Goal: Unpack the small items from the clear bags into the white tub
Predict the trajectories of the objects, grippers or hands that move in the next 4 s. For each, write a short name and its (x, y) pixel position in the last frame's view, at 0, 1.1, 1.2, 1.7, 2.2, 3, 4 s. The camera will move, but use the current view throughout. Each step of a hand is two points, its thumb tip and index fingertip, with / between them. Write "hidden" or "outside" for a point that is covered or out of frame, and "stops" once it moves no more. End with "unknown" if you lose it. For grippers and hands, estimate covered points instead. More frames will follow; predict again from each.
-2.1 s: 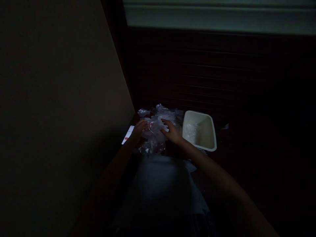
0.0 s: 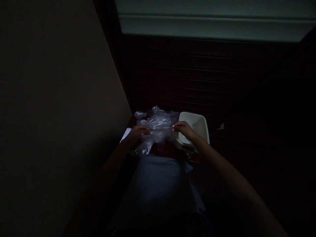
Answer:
left hand: (148, 130)/(149, 129) (150, 130)/(149, 125) (153, 131)/(152, 123) (160, 133)/(160, 132) (154, 124)/(154, 124) (153, 127)/(153, 126) (149, 129)/(152, 129)
right hand: (173, 127)/(172, 128) (169, 128)/(168, 125) (169, 128)/(167, 125) (166, 129)/(164, 124) (169, 125)/(172, 118) (166, 128)/(164, 126) (173, 129)/(167, 130)

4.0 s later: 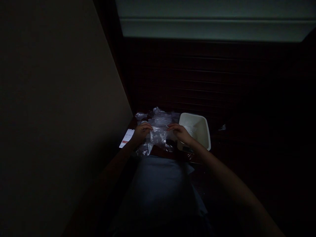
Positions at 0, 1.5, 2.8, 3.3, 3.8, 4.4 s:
clear plastic bag: (159, 136) (161, 138) (189, 130) stops
right hand: (173, 130)/(167, 131) (167, 130)/(168, 131) (195, 123)/(193, 123) (195, 124)/(195, 121) (187, 133)/(187, 129) (173, 119)/(171, 116)

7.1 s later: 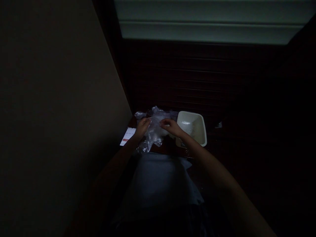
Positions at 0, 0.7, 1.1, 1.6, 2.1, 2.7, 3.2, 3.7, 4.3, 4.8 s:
clear plastic bag: (156, 128) (159, 127) (157, 127) (154, 133) (148, 132) (151, 130) (164, 132) (168, 135) (159, 127) (160, 132)
left hand: (150, 120)/(151, 122) (161, 129)/(160, 125) (146, 123)/(145, 123) (138, 118)/(139, 119) (141, 120)/(144, 120) (139, 121)/(139, 121) (159, 131)/(161, 120) (164, 132)/(167, 129) (153, 123)/(154, 125) (152, 125)/(152, 125)
right hand: (160, 125)/(160, 123) (165, 120)/(164, 120) (170, 121)/(170, 121) (172, 127)/(170, 126) (158, 140)/(157, 128) (163, 128)/(163, 130) (168, 127)/(169, 128) (170, 129)/(169, 131) (169, 123)/(165, 127) (169, 125)/(170, 124)

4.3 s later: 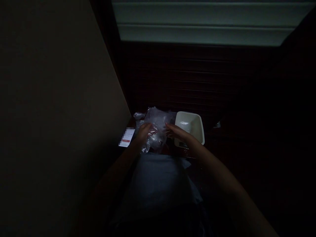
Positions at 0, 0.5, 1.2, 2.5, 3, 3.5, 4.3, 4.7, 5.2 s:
left hand: (152, 124)/(153, 125) (151, 126)/(150, 126) (155, 130)/(152, 127) (153, 128)/(152, 129) (153, 133)/(151, 130) (152, 129)/(151, 129) (145, 127)/(146, 127) stops
right hand: (167, 123)/(163, 128) (168, 125)/(168, 125) (167, 123)/(168, 125) (169, 120)/(169, 121) (169, 120)/(169, 121) (168, 121)/(169, 121) (169, 126)/(169, 126) stops

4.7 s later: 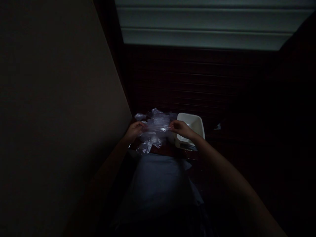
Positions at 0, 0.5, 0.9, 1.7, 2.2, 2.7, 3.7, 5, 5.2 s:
left hand: (145, 126)/(144, 127) (145, 126)/(146, 126) (143, 125)/(143, 126) (144, 129)/(146, 128) (153, 133)/(152, 124) (155, 130)/(154, 130) (158, 131)/(156, 127) (154, 132)/(153, 131) (156, 133)/(154, 132)
right hand: (170, 130)/(170, 128) (171, 129)/(170, 126) (170, 125)/(169, 123) (173, 126)/(169, 127) (166, 127)/(163, 121) (166, 125)/(167, 115) (159, 133)/(158, 127) (164, 132)/(164, 129) (164, 131)/(163, 124)

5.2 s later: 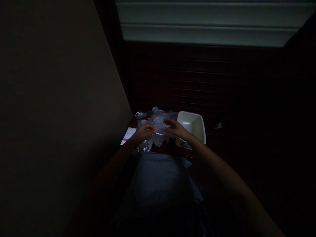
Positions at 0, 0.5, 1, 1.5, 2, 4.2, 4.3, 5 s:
clear plastic bag: (159, 132) (159, 130) (161, 129) (162, 131) (161, 130) (185, 126) stops
left hand: (156, 131)/(155, 130) (151, 124)/(153, 123) (156, 126)/(157, 125) (157, 127)/(156, 126) (155, 125)/(154, 125) unknown
right hand: (164, 129)/(163, 123) (166, 124)/(166, 125) (167, 124)/(168, 128) (167, 125)/(167, 128) (169, 124)/(167, 127) (187, 130)/(182, 126) (187, 128)/(182, 125) (159, 132)/(158, 129)

